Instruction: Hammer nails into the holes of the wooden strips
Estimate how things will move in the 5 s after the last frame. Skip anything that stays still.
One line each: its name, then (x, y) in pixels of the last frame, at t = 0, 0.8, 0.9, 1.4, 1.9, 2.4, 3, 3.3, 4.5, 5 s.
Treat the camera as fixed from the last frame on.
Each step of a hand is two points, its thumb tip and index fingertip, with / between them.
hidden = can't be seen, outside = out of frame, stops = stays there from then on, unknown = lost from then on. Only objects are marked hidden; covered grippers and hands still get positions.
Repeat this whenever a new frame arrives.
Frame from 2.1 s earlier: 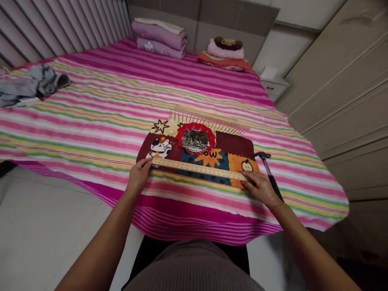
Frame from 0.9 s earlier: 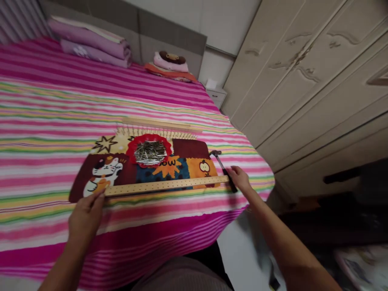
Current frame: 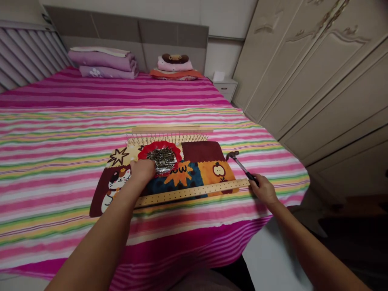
claw hammer with black handle: (246, 172) (246, 172) (246, 172) (251, 175) (248, 205) (215, 198) (198, 217) (185, 228) (125, 228) (132, 218)
wooden strip with holes: (193, 192) (193, 192) (193, 192) (193, 192) (188, 192) (188, 193) (186, 195) (188, 194) (184, 195) (185, 196)
small metal nail: hidden (147, 163) (147, 163) (119, 191) (114, 211) (117, 210) (113, 207) (119, 205) (123, 208) (124, 202)
left hand: (152, 171)/(153, 172) (153, 163)/(148, 165) (153, 163)/(149, 165) (124, 189)/(120, 189) (113, 209)/(109, 212) (118, 208)/(114, 211) (114, 206)/(111, 206) (120, 204)/(118, 204) (123, 209)/(127, 207) (124, 208)/(127, 205)
right hand: (250, 179)/(249, 175) (251, 180)/(249, 176) (251, 180)/(249, 175) (256, 181)/(255, 183) (239, 211)/(245, 213) (210, 203)/(215, 204) (203, 218)/(201, 217) (191, 229)/(188, 229) (150, 233)/(133, 213) (159, 225)/(141, 206)

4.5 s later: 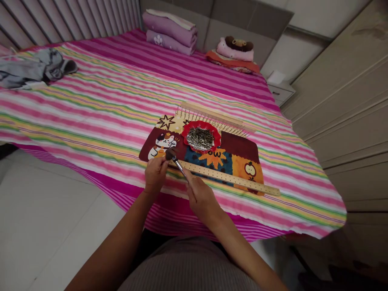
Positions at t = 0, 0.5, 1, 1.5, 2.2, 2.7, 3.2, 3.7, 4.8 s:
claw hammer with black handle: (183, 171) (192, 167) (247, 184) (235, 180) (230, 174) (229, 174) (229, 174) (230, 176) (214, 177)
small metal nail: hidden hidden hidden hidden (198, 140) (195, 143) (170, 154) (167, 159) (170, 159)
left hand: (166, 161)/(167, 162) (167, 161)/(168, 160) (172, 153)/(170, 150) (199, 145)/(199, 148) (199, 143)/(196, 145) (196, 142)/(194, 140) (171, 155)/(166, 151) (167, 159)/(162, 159) (171, 159)/(171, 161)
right hand: (189, 186)/(182, 166) (198, 184)/(192, 163) (245, 186)/(248, 175) (235, 181)/(235, 171) (229, 176)/(227, 165) (229, 176)/(228, 165) (229, 176)/(229, 166) (228, 177)/(229, 166) (215, 183)/(212, 169)

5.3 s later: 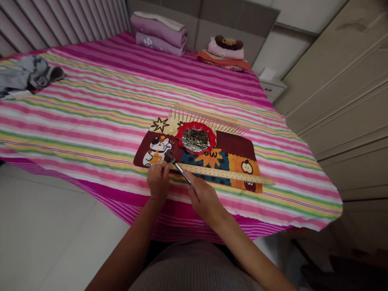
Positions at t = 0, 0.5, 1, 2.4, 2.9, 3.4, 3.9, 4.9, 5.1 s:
claw hammer with black handle: (187, 179) (188, 177) (245, 171) (244, 170) (244, 169) (245, 170) (226, 177) (202, 172) (234, 167)
left hand: (167, 164)/(167, 167) (167, 166)/(167, 168) (166, 165)/(164, 164) (173, 160)/(168, 158) (168, 164)/(164, 163) (171, 166)/(170, 166) stops
right hand: (190, 186)/(181, 168) (193, 186)/(184, 168) (244, 174)/(245, 164) (244, 173)/(244, 163) (244, 173)/(245, 162) (243, 174)/(245, 163) (226, 182)/(222, 168) (207, 185)/(200, 164) (233, 173)/(232, 160)

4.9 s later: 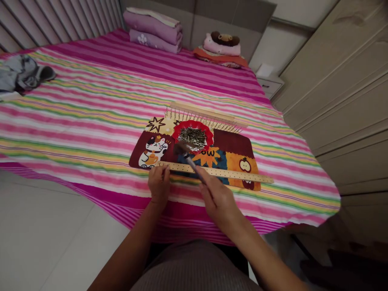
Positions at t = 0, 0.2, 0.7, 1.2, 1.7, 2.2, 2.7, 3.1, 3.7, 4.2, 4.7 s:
claw hammer with black handle: (198, 173) (231, 166) (242, 166) (241, 166) (242, 166) (242, 167) (242, 168) (242, 167) (213, 181) (197, 179) (220, 170)
small metal nail: hidden hidden hidden hidden (194, 138) (185, 150) (167, 168) (169, 168) stops
left hand: (168, 167)/(168, 168) (167, 167)/(168, 168) (187, 151)/(188, 151) (192, 147)/(192, 149) (197, 140)/(193, 138) (187, 149)/(184, 144) (169, 166)/(163, 166) (171, 168)/(167, 169) (173, 167)/(173, 169) stops
right hand: (203, 185)/(196, 165) (230, 172)/(229, 158) (241, 169)/(240, 159) (241, 170)/(240, 159) (241, 170)/(240, 159) (241, 170)/(240, 159) (241, 170)/(241, 160) (241, 171)/(241, 161) (216, 189)/(210, 172) (201, 188)/(193, 167) (223, 181)/(218, 162)

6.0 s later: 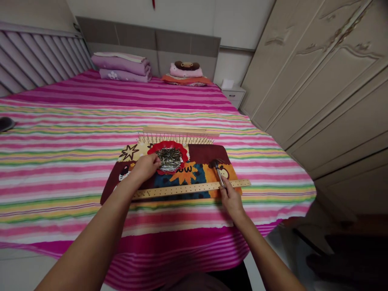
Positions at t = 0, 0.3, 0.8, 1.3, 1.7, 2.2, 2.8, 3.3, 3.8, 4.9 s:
claw hammer with black handle: (221, 183) (222, 184) (221, 184) (222, 184) (218, 190) (174, 208) (190, 194) (230, 209) (227, 215) (226, 212)
small metal nail: (160, 161) (146, 181) (146, 196) (151, 193) (151, 194) (151, 193) (152, 194) hidden hidden hidden
left hand: (160, 163)/(159, 164) (149, 180)/(146, 179) (147, 197)/(147, 197) (151, 194)/(152, 194) (152, 195)/(154, 195) (152, 196)/(154, 196) (153, 196)/(155, 196) (144, 200)/(139, 196) (132, 196)/(135, 193) (142, 197)/(141, 185)
right hand: (221, 185)/(218, 175) (221, 186)/(220, 176) (221, 185)/(220, 176) (221, 186)/(220, 176) (217, 193)/(215, 180) (178, 217)/(167, 199) (194, 207)/(187, 187) (228, 212)/(229, 198) (226, 219)/(226, 203) (225, 217)/(225, 201)

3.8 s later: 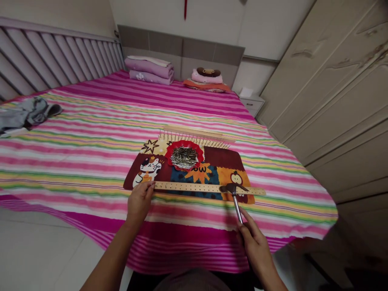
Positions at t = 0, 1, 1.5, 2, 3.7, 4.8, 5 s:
claw hammer with black handle: (239, 219) (239, 216) (244, 216) (258, 213) (235, 195) stops
left hand: (153, 185)/(154, 183) (160, 188)/(160, 177) (158, 187)/(161, 178) (173, 182)/(173, 169) (183, 162)/(186, 162) (186, 157)/(182, 156) (185, 156)/(180, 156)
right hand: (239, 222)/(239, 207) (238, 219)/(238, 206) (243, 219)/(243, 205) (257, 214)/(260, 202) (234, 194)/(235, 185) stops

